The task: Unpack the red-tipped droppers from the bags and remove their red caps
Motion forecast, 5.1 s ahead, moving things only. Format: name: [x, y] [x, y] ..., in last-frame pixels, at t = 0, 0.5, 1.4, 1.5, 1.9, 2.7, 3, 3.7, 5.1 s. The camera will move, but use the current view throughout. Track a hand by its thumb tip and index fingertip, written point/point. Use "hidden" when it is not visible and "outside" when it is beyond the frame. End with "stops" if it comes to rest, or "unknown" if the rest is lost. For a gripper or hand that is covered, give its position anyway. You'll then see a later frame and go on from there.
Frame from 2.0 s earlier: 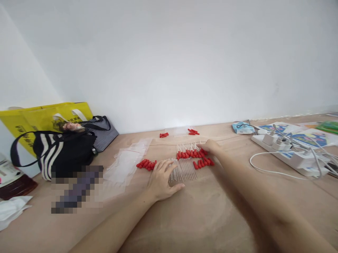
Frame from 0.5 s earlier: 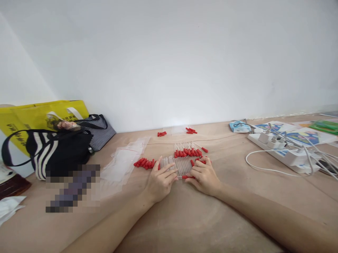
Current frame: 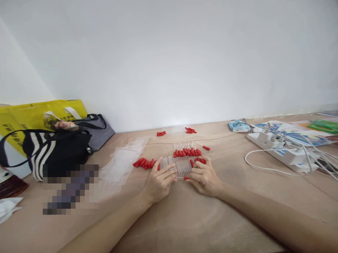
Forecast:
clear glass dropper: [180, 179] [157, 159] hidden hidden hidden hidden hidden hidden hidden
clear glass dropper: [202, 146] [202, 146] [199, 146] [198, 145] [200, 141] [183, 160] [180, 174] [179, 181] hidden
red rubber dropper cap: [186, 179] [188, 163] hidden hidden hidden hidden hidden hidden hidden
red rubber dropper cap: [206, 148] [206, 148] [204, 145] [204, 145] [203, 144] [191, 163] [186, 173] [185, 181] hidden
left hand: [173, 176]/[177, 178] [153, 163]/[158, 161] [173, 167]/[177, 168] [176, 168]/[178, 169] [173, 167]/[176, 164] [179, 173]/[179, 164] [177, 174]/[180, 173] [178, 180]/[177, 182] [178, 161]/[180, 159]
right hand: [190, 178]/[192, 181] [189, 163]/[187, 163] [200, 145]/[202, 146] [199, 147]/[201, 146] [201, 144]/[202, 143] [195, 162]/[191, 162] [191, 173]/[184, 172] [184, 182]/[188, 181] [190, 164]/[196, 166]

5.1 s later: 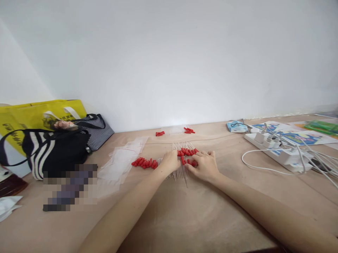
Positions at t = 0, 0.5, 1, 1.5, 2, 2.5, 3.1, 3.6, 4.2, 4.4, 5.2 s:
clear glass dropper: hidden [174, 148] [173, 148] [177, 171] [174, 182] [183, 164] [181, 161] hidden hidden hidden hidden
red rubber dropper cap: hidden hidden [174, 152] [168, 169] [167, 184] [141, 165] [143, 158] hidden hidden hidden hidden
clear glass dropper: hidden hidden hidden hidden hidden hidden [173, 147] [173, 147] [172, 146] [168, 142] [176, 177]
red rubber dropper cap: hidden hidden hidden hidden hidden hidden hidden hidden [171, 151] [164, 149] [169, 178]
left hand: [176, 161]/[178, 159] [185, 157]/[179, 161] [179, 149]/[177, 156] [168, 173]/[169, 162] [168, 184]/[165, 186] [139, 168]/[144, 165] [146, 157]/[145, 159] [173, 155]/[170, 154] [172, 151]/[171, 146] [163, 153]/[162, 147] [170, 182]/[173, 174]
right hand: [188, 163]/[194, 166] [192, 159]/[198, 165] [185, 167]/[191, 171] [184, 172]/[182, 172] [180, 182]/[181, 182] [191, 168]/[187, 166] [184, 165]/[182, 165] [177, 173]/[180, 166] [187, 162]/[187, 162] [189, 161]/[187, 156] [178, 177]/[178, 176]

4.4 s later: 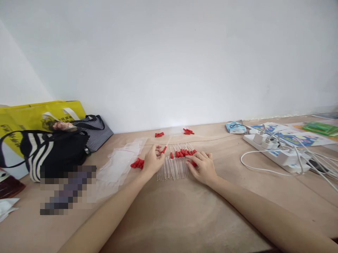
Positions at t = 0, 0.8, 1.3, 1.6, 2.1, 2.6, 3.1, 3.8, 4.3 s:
clear glass dropper: [167, 143] [175, 179] [176, 182] [176, 183] [186, 170] [185, 160] hidden hidden hidden
red rubber dropper cap: [164, 150] [168, 179] [171, 182] [171, 184] [149, 171] [134, 157] [137, 163] hidden hidden
red rubber dropper cap: hidden hidden hidden hidden hidden hidden hidden [177, 152] [166, 151]
left hand: [162, 154]/[162, 149] [169, 183]/[173, 175] [170, 183]/[170, 185] [170, 183]/[171, 186] [150, 172]/[153, 172] [134, 159]/[132, 155] [146, 161]/[143, 160] [178, 157]/[179, 153] [167, 153]/[170, 151]
right hand: [189, 162]/[186, 158] [178, 178]/[177, 177] [180, 182]/[181, 181] [181, 183]/[181, 182] [191, 171]/[190, 172] [189, 163]/[187, 164] [179, 170]/[183, 166] [192, 160]/[192, 161] [192, 160]/[190, 157]

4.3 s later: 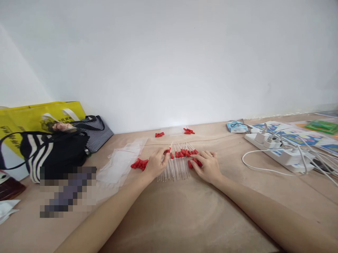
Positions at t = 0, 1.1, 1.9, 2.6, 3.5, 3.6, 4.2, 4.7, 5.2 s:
clear glass dropper: [171, 147] [175, 179] [190, 160] hidden hidden hidden hidden hidden hidden
red rubber dropper cap: [167, 151] [170, 180] [136, 169] [141, 171] hidden hidden hidden hidden hidden
clear glass dropper: hidden hidden hidden hidden [185, 146] [186, 146] [177, 175] [175, 177] [175, 184]
red rubber dropper cap: hidden hidden hidden hidden hidden [184, 149] [166, 178] [166, 179] [168, 186]
left hand: [167, 154]/[170, 151] [170, 179]/[171, 180] [139, 170]/[139, 167] [146, 169]/[147, 171] [189, 152]/[189, 153] [186, 150]/[187, 150] [160, 178]/[165, 177] [168, 181]/[171, 176] [166, 185]/[169, 187]
right hand: [193, 160]/[191, 158] [181, 178]/[179, 178] [194, 164]/[190, 164] [183, 168]/[185, 163] [199, 156]/[198, 158] [200, 156]/[198, 156] [184, 176]/[184, 175] [183, 177]/[180, 177] [181, 184]/[179, 182]

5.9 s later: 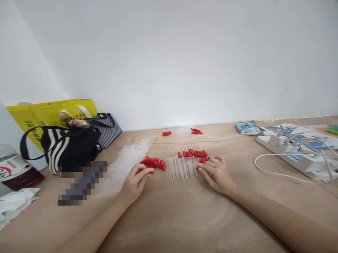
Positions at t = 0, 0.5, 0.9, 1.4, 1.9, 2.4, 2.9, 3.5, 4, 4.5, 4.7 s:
red rubber dropper cap: [151, 172] [139, 170] [141, 169] [141, 169] [141, 169] [141, 169] [141, 169] [141, 169] hidden hidden hidden
clear glass dropper: hidden hidden hidden [188, 148] [193, 152] [182, 172] [183, 176] [169, 161] [169, 159] hidden hidden
red rubber dropper cap: hidden hidden hidden hidden [201, 156] [188, 171] [187, 175] [199, 162] [209, 156] hidden hidden
left hand: [147, 173]/[152, 170] [140, 171]/[139, 172] [140, 169]/[136, 164] [178, 175]/[178, 176] [175, 169]/[177, 162] [181, 172]/[183, 173] [182, 175]/[184, 175] [167, 162]/[169, 165] [167, 163]/[170, 159] [172, 163]/[172, 159] [170, 171]/[172, 168]
right hand: [202, 169]/[197, 168] [190, 163]/[187, 163] [186, 165]/[188, 163] [190, 154]/[195, 159] [195, 156]/[197, 158] [191, 173]/[192, 171] [189, 176]/[189, 175] [202, 163]/[199, 159] [210, 156]/[208, 154] [205, 157]/[210, 160] [212, 149]/[213, 154]

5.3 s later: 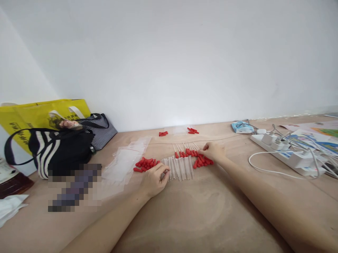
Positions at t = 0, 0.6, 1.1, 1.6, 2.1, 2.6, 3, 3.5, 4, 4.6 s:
clear glass dropper: [196, 148] [199, 143] [180, 172] [179, 176] [180, 177] [160, 156] [163, 160] hidden hidden hidden
red rubber dropper cap: [200, 153] [202, 147] [188, 171] [184, 175] [185, 177] [199, 156] hidden hidden hidden hidden
clear glass dropper: hidden hidden hidden hidden hidden hidden hidden [197, 146] [197, 146] [190, 162]
left hand: [167, 172]/[170, 173] [168, 172]/[170, 172] [175, 174]/[178, 169] [177, 175]/[179, 175] [174, 176]/[178, 176] [160, 161]/[163, 164] [163, 162]/[162, 166] [164, 161]/[163, 167] [166, 182]/[159, 176] [172, 175]/[171, 173]
right hand: [198, 151]/[204, 153] [202, 147]/[202, 150] [190, 171]/[187, 170] [186, 174]/[185, 174] [191, 175]/[188, 177] [200, 156]/[198, 155] [196, 152]/[201, 156] [199, 147]/[202, 151] [198, 150]/[201, 151] [194, 162]/[193, 163]

